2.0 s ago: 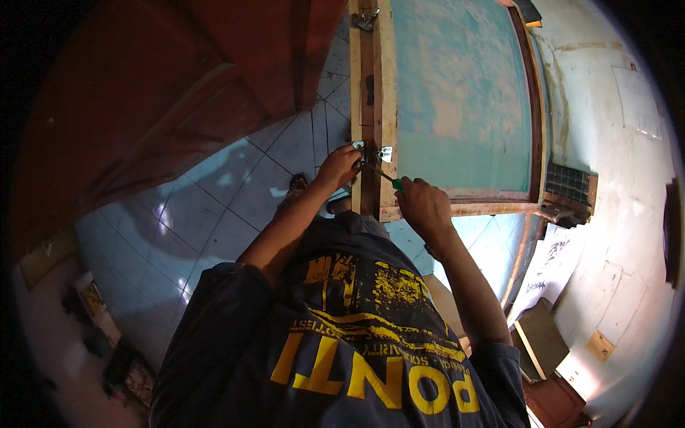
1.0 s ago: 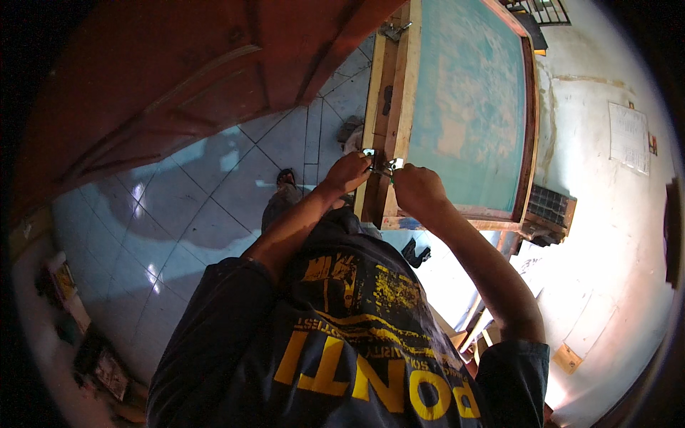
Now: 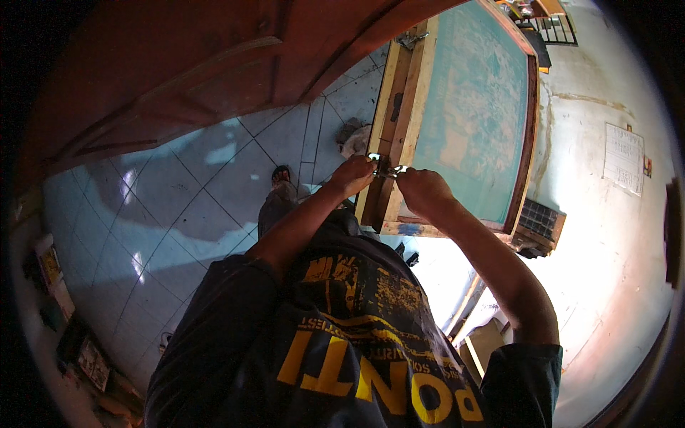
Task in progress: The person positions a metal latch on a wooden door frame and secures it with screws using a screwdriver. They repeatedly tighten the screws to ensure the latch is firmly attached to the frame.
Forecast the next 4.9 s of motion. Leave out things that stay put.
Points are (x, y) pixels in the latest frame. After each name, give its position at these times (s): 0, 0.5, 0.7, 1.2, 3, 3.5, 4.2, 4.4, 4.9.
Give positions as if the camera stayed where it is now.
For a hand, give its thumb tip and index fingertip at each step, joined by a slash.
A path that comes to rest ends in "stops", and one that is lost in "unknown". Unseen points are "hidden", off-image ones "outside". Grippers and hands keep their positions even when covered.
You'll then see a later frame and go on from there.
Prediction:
left hand: (371, 177)/(371, 169) (367, 175)/(367, 157) (365, 154)/(357, 150) (369, 159)/(366, 164) stops
right hand: (409, 190)/(410, 187) (402, 185)/(409, 185) (400, 183)/(407, 184) (402, 187)/(408, 188) (412, 207)/(411, 197) (411, 181)/(413, 190) (408, 176)/(412, 192) (405, 199)/(415, 180) (410, 176)/(416, 179)

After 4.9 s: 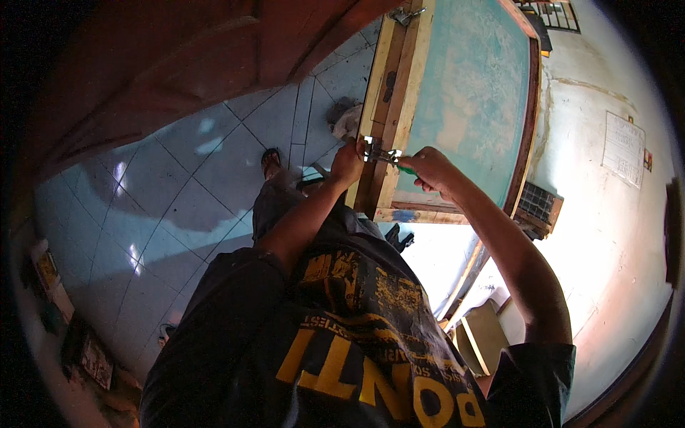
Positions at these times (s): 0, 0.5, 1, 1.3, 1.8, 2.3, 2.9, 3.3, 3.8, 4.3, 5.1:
left hand: (362, 142)/(357, 145) (362, 144)/(357, 145) (363, 143)/(357, 146) (361, 141)/(357, 145) (362, 142)/(358, 145) (360, 170)/(354, 143) (360, 167)/(353, 140) (358, 158)/(357, 140) (356, 150)/(354, 144) stops
right hand: (404, 161)/(410, 164) (397, 168)/(402, 181) (406, 175)/(409, 173) (404, 171)/(409, 159) (401, 169)/(410, 170) (404, 181)/(407, 174) (402, 180)/(405, 175) (406, 177)/(415, 159) (401, 160)/(408, 177) (405, 179)/(407, 171) (406, 179)/(405, 174)

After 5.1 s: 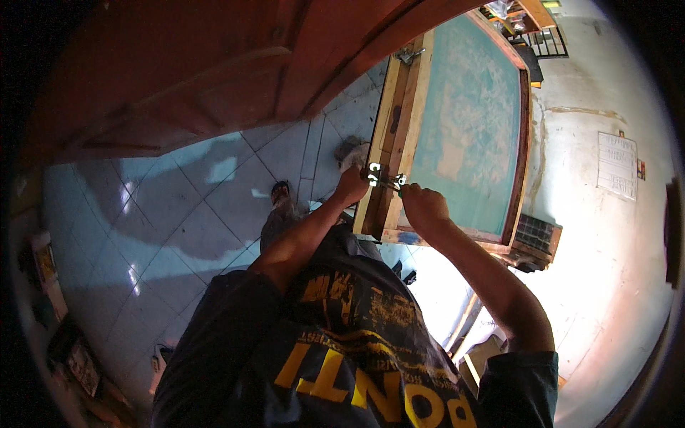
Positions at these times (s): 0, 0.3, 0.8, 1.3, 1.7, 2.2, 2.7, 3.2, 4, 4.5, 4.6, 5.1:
right hand: (411, 201)/(410, 197) (402, 201)/(408, 200) (407, 199)/(408, 194) (406, 188)/(414, 190) (403, 192)/(409, 192) (416, 199)/(410, 191) (413, 195)/(417, 183) (404, 186)/(414, 198) (409, 190)/(413, 186) (405, 185)/(407, 193) (410, 188)/(415, 180) (407, 181)/(411, 193)

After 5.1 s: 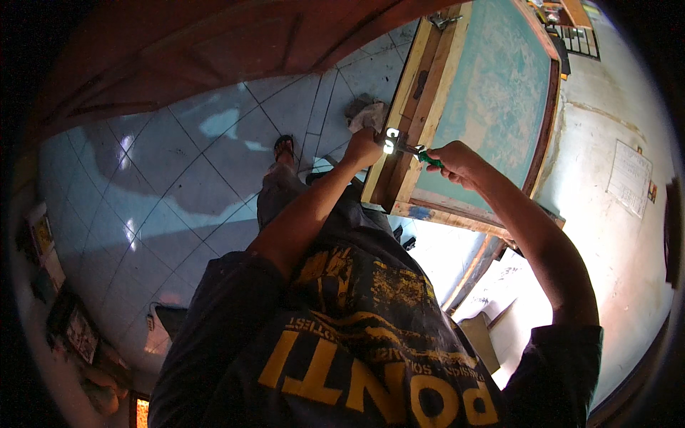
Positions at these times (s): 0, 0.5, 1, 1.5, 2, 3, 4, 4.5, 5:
right hand: (427, 153)/(430, 166) (426, 162)/(424, 168) (429, 165)/(429, 159) (438, 172)/(430, 161) (427, 162)/(432, 156) (430, 150)/(430, 156) (432, 172)/(429, 160) (431, 163)/(432, 158) (423, 152)/(426, 165)

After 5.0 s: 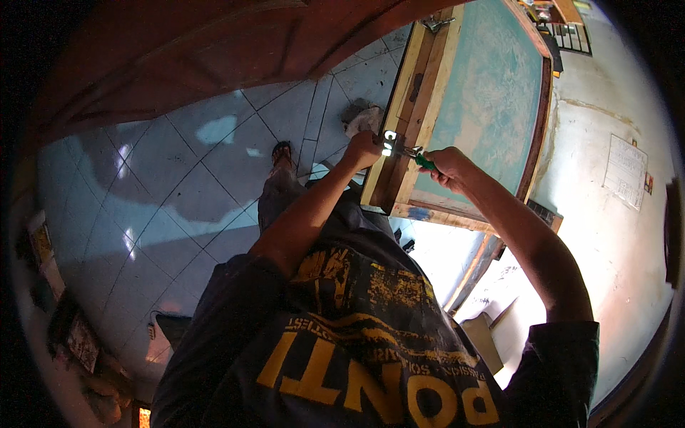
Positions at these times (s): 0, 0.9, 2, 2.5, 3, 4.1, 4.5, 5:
right hand: (421, 152)/(424, 165) (423, 167)/(427, 168) (422, 167)/(423, 161) (428, 179)/(428, 171) (422, 151)/(421, 162) (422, 176)/(419, 170) (415, 160)/(415, 169) (416, 172)/(413, 165)

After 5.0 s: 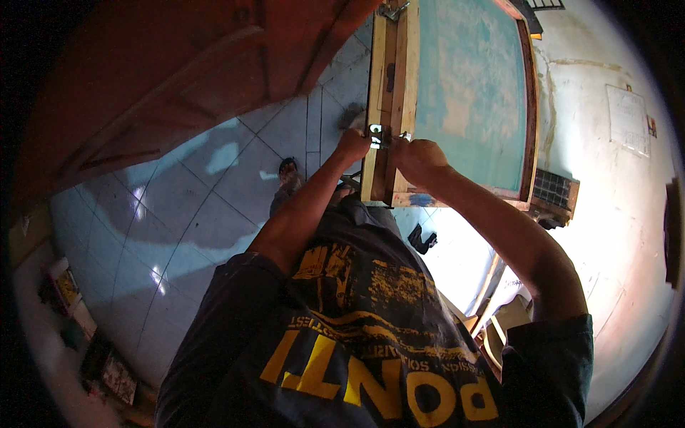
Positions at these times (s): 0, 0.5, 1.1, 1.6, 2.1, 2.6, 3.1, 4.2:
green-handled screwdriver: (396, 150) (402, 157) (399, 143) (470, 178) (464, 236) (469, 224) (472, 216) (473, 217)
left hand: (369, 138)/(363, 145) (376, 135)/(371, 144) (368, 137)/(364, 141) (369, 137)/(363, 142) (350, 123)/(350, 131) (359, 100)/(352, 104) stops
right hand: (406, 160)/(402, 155) (401, 160)/(406, 163) (405, 146)/(407, 144) (464, 189)/(468, 195) (461, 230)/(452, 228) (468, 221)/(458, 219) (472, 212)/(459, 210) (476, 212)/(464, 211)

